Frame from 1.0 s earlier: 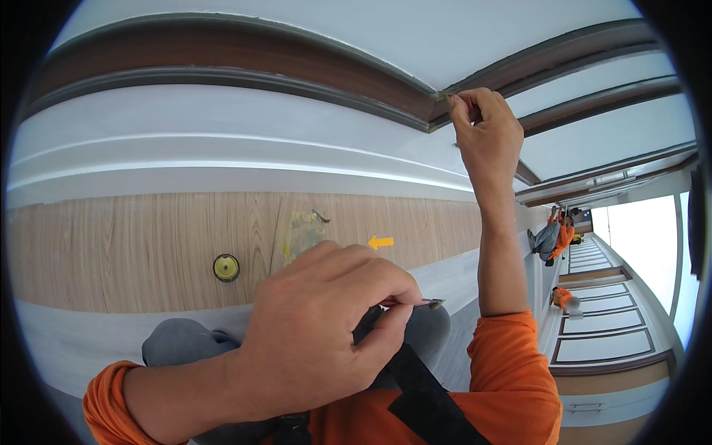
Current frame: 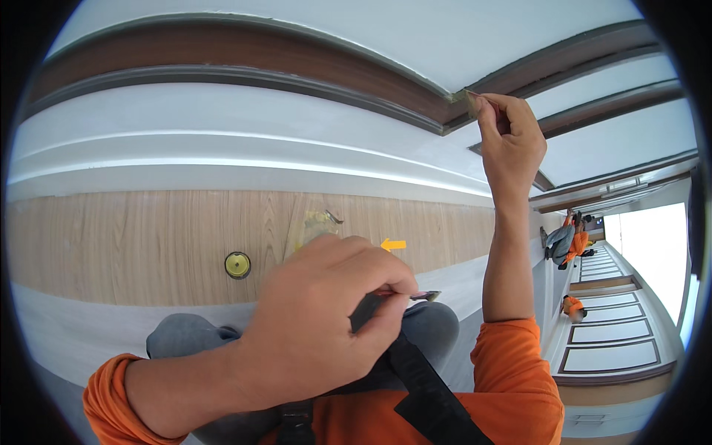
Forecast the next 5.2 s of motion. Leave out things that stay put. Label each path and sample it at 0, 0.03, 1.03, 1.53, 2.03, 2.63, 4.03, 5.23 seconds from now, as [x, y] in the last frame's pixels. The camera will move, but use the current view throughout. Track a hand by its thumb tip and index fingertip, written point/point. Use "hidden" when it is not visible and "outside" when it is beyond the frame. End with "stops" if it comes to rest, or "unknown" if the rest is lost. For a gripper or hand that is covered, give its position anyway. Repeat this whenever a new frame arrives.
red putty-coated spreader card: [468, 100] [470, 100] [455, 173] [440, 188] [460, 124] [482, 107] [450, 108] [467, 95]
narrow metal putty scraper: [422, 296] [422, 294] [413, 168] [416, 181] [405, 182] [394, 172] [387, 169] [386, 178]
left hand: [390, 298]/[403, 292] [389, 297]/[401, 291] [400, 166]/[397, 158] [402, 181]/[403, 174] [389, 183]/[386, 177] [378, 174]/[374, 168] [372, 171]/[372, 163] [367, 179]/[369, 174]
right hand: [483, 101]/[485, 98] [484, 102]/[486, 99] [464, 178]/[472, 173] [442, 198]/[456, 194] [472, 126]/[469, 122] [491, 112]/[490, 111] [463, 108]/[459, 106] [478, 103]/[478, 95]

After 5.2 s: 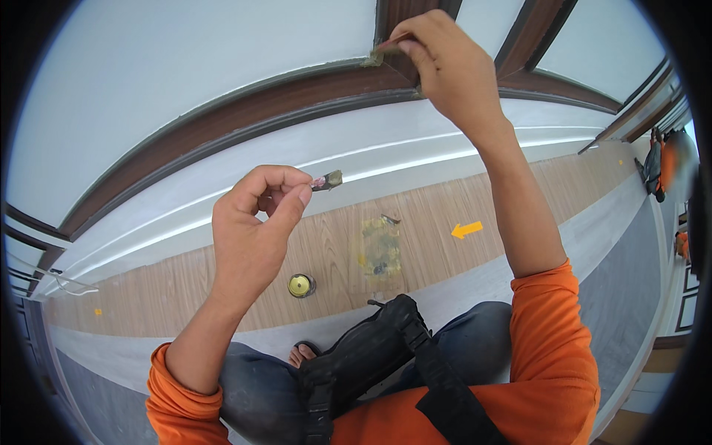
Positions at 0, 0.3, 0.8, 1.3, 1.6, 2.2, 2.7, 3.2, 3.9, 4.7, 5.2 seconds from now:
red putty-coated spreader card: [390, 44] [392, 61] [392, 80] [396, 74] [389, 77] [414, 55] [383, 75] [402, 47] [391, 75] [387, 125] [402, 99]
narrow metal putty scraper: [326, 181] [327, 183] [325, 183] [328, 186] [331, 187] [328, 188] [328, 189] [326, 191] [318, 183] [307, 159] [316, 170]
left hand: [303, 191]/[305, 186] [306, 191]/[306, 187] [306, 192]/[304, 189] [309, 194]/[307, 190] [310, 193]/[312, 190] [309, 196]/[309, 192] [309, 195]/[308, 190] [304, 198]/[306, 191] [299, 192]/[297, 188] [286, 170]/[291, 168] [297, 180]/[301, 181]
right hand: [409, 45]/[403, 37] [408, 57]/[405, 51] [407, 80]/[402, 79] [411, 68]/[406, 72] [408, 80]/[407, 72] [431, 58]/[427, 53] [401, 79]/[398, 88] [416, 60]/[418, 57] [402, 91]/[408, 79] [403, 133]/[404, 123] [409, 116]/[411, 97]

